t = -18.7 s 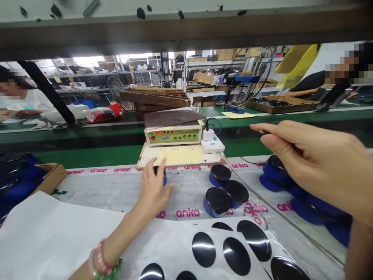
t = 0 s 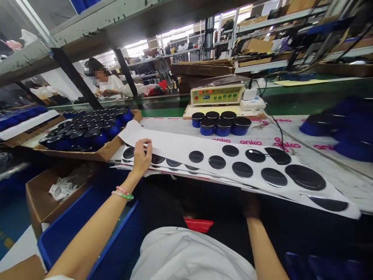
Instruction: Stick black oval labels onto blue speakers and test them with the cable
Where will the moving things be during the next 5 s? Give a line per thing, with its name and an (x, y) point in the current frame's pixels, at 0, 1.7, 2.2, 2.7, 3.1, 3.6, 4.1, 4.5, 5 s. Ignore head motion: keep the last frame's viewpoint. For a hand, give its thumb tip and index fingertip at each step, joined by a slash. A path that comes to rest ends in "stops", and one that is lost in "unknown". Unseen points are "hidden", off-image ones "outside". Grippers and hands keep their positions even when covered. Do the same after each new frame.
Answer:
blue speaker with black top: (198, 119) (198, 119) (198, 119) (198, 119) (199, 118) (197, 119) (195, 112) (196, 112) (183, 114)
white sheet of black oval labels: (207, 156) (188, 156) (177, 147) stops
left hand: (153, 143)/(151, 140) (158, 153)/(162, 146) (180, 156)/(182, 141) (181, 153)/(182, 137) (197, 123)/(198, 104) (202, 122)/(197, 111) (200, 119)/(198, 106) (200, 120)/(200, 107) (184, 118)/(184, 109)

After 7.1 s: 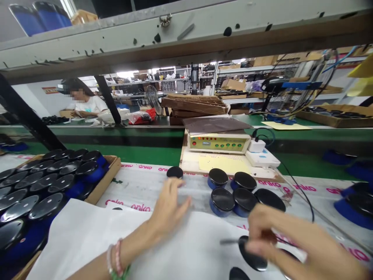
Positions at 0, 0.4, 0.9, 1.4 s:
blue speaker with black top: (175, 175) (184, 192) stops
black oval label: hidden (185, 177) (182, 187) (184, 188)

